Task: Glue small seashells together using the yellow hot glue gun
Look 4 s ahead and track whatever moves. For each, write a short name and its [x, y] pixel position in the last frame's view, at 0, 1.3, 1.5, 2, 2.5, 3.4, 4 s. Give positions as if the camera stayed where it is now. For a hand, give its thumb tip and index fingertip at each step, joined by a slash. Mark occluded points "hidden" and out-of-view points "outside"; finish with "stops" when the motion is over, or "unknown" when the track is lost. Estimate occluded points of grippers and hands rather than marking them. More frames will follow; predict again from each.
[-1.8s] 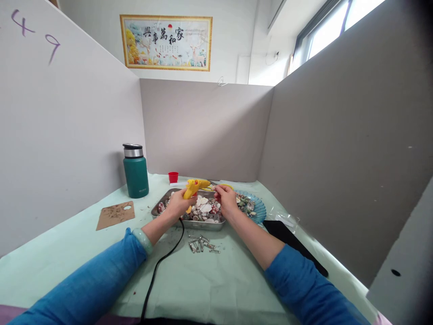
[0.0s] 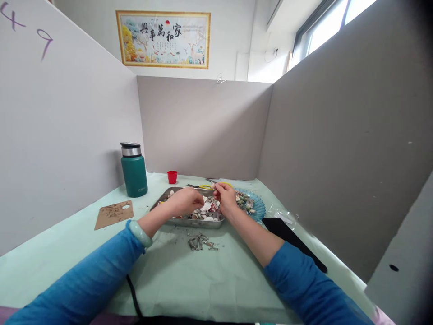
small seashell craft piece: [215, 191] [217, 191] [216, 191] [209, 189] stops
small pale seashell: hidden hidden [210, 195] [201, 188] stops
left hand: [199, 204]/[203, 208] [206, 207]/[209, 208] [209, 200]/[212, 199] [199, 189]/[200, 184] [200, 189]/[201, 185] [200, 188]/[199, 183] [203, 189]/[201, 186]
right hand: [216, 185]/[217, 185] [218, 184]/[219, 185] [217, 184]/[218, 184] [210, 187]/[211, 186] stops

